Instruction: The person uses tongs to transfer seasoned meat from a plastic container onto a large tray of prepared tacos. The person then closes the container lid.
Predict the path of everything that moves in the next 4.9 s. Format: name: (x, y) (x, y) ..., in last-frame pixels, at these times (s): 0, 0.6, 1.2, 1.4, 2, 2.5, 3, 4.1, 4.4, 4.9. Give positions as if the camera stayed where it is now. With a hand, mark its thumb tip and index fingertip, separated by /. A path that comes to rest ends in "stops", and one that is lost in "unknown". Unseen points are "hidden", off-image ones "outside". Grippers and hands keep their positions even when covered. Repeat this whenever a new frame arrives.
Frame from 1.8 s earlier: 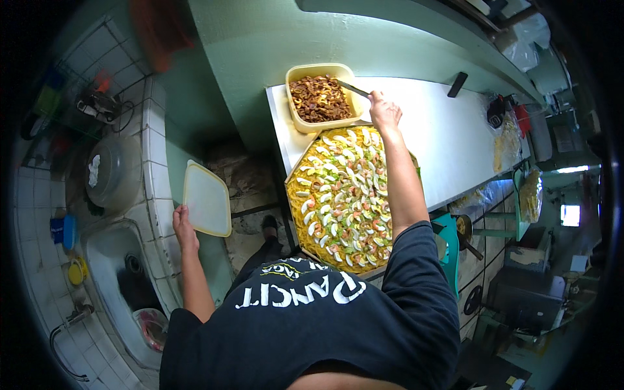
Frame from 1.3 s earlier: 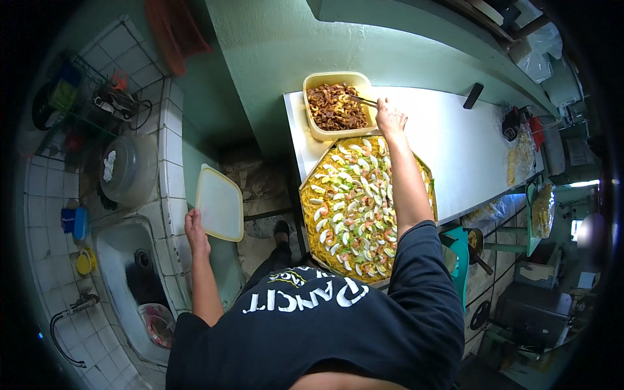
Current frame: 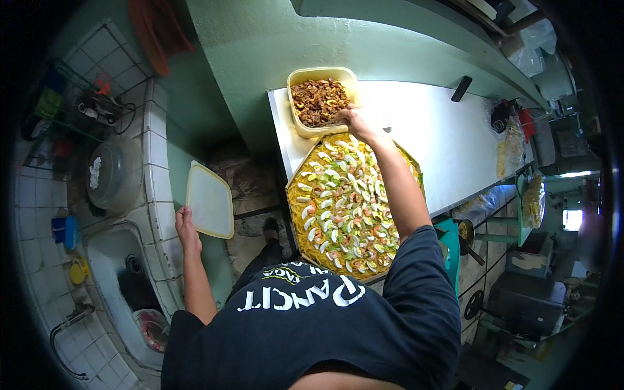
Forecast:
metal tongs: (336, 121) (360, 111) (352, 101) (339, 94) (308, 92) (335, 101) (363, 122) (372, 107) (435, 184) (400, 211)
right hand: (348, 117)/(343, 116) (369, 101)/(370, 104) (360, 106)/(362, 106) (347, 98)/(349, 99) (323, 97)/(322, 95) (346, 100)/(348, 102) (375, 134)/(378, 132) (387, 114)/(388, 114) (448, 203)/(447, 200) (413, 227)/(413, 224)

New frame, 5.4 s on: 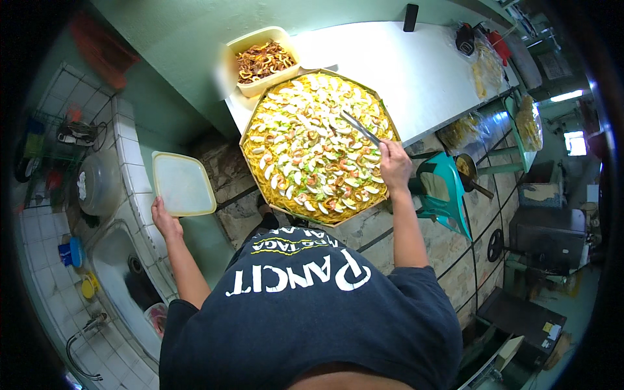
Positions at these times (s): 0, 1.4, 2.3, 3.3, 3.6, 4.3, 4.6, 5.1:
metal tongs: (363, 130) (284, 54) (318, 50) (374, 107) (312, 58) (310, 53) (370, 104) (366, 121)
right hand: (384, 144)/(383, 143) (301, 57)/(305, 57) (336, 51)/(341, 53) (399, 115)/(398, 116) (327, 61)/(332, 63) (327, 55)/(332, 57) (391, 115)/(393, 119) (386, 132)/(388, 134)

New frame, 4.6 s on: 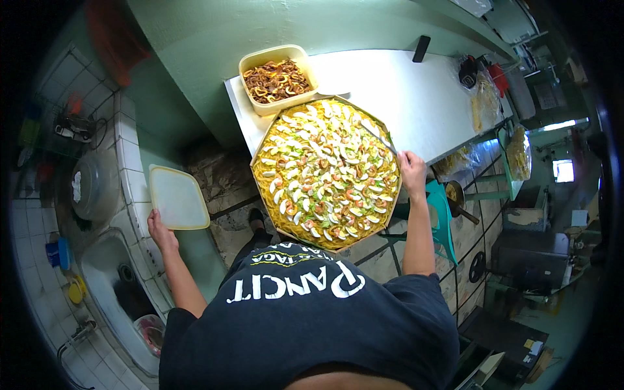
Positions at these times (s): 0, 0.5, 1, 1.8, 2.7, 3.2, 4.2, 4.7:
metal tongs: (381, 138) (375, 154) (316, 83) (306, 83) (370, 172) (371, 182) (327, 174) (320, 184)
translucent lid with yellow rim: (178, 198) (191, 188) (183, 193) (179, 196) (183, 194) (204, 198) (278, 71) (278, 70)
left hand: (154, 209)/(156, 208) (162, 198)/(165, 196) (160, 206)/(162, 204) (157, 211)/(160, 208) (155, 206)/(157, 203) (175, 207)/(175, 203) (268, 107)/(272, 99) (270, 106)/(274, 100)
right hand: (400, 151)/(400, 155) (393, 167)/(393, 168) (329, 84)/(333, 85) (317, 82)/(321, 81) (391, 186)/(390, 186) (392, 198)/(390, 195) (343, 190)/(345, 186) (340, 197)/(341, 193)

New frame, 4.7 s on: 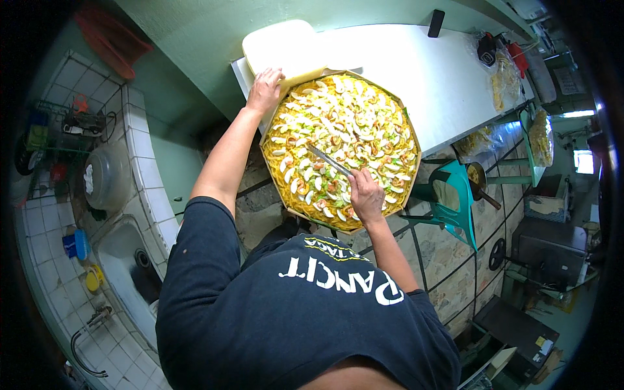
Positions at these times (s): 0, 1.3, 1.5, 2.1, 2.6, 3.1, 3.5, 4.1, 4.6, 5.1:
metal tongs: (331, 162) (379, 123) (380, 123) (395, 136) (382, 139) (387, 128) (396, 164) (392, 143) (389, 159) (402, 160)
left hand: (278, 85)/(281, 77) (277, 84)/(281, 78) (277, 82)/(281, 76) (220, 136)/(209, 125) (230, 228)/(229, 227) (230, 217)/(230, 215) (228, 223)/(228, 222) (230, 219)/(230, 216) (230, 219)/(229, 217) (220, 205)/(216, 201)
right hand: (353, 175)/(354, 171) (394, 136)/(395, 139) (394, 134)/(394, 138) (413, 151)/(413, 151) (397, 152)/(397, 154) (403, 141)/(403, 141) (411, 179)/(411, 178) (408, 158)/(408, 157) (409, 172)/(408, 169) (420, 178)/(420, 176)

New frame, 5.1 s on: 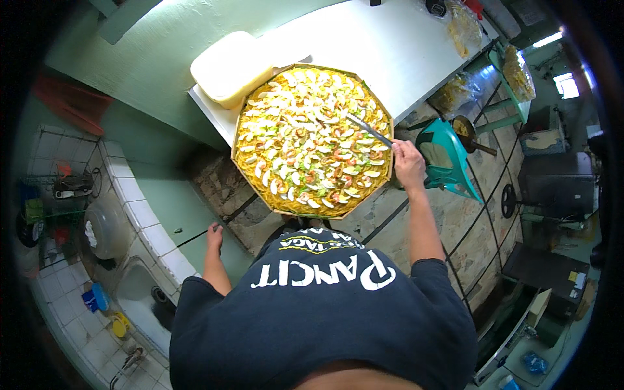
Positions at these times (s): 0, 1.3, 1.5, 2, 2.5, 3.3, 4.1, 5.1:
metal tongs: (371, 132) (323, 141) (316, 143) (316, 143) (315, 151) (312, 139) (304, 142) (365, 72)
left hand: (218, 225)/(214, 223) (238, 99)/(231, 90) (240, 99)/(233, 89) (243, 98)/(236, 86) (243, 98)/(237, 85) (245, 98)/(238, 86) (244, 99)/(237, 86) (283, 62)/(285, 51)
right hand: (395, 145)/(394, 143) (347, 139)/(345, 134) (338, 139)/(336, 134) (340, 138)/(339, 135) (340, 142)/(338, 140) (335, 135)/(333, 131) (326, 138)/(325, 134) (388, 82)/(384, 81)

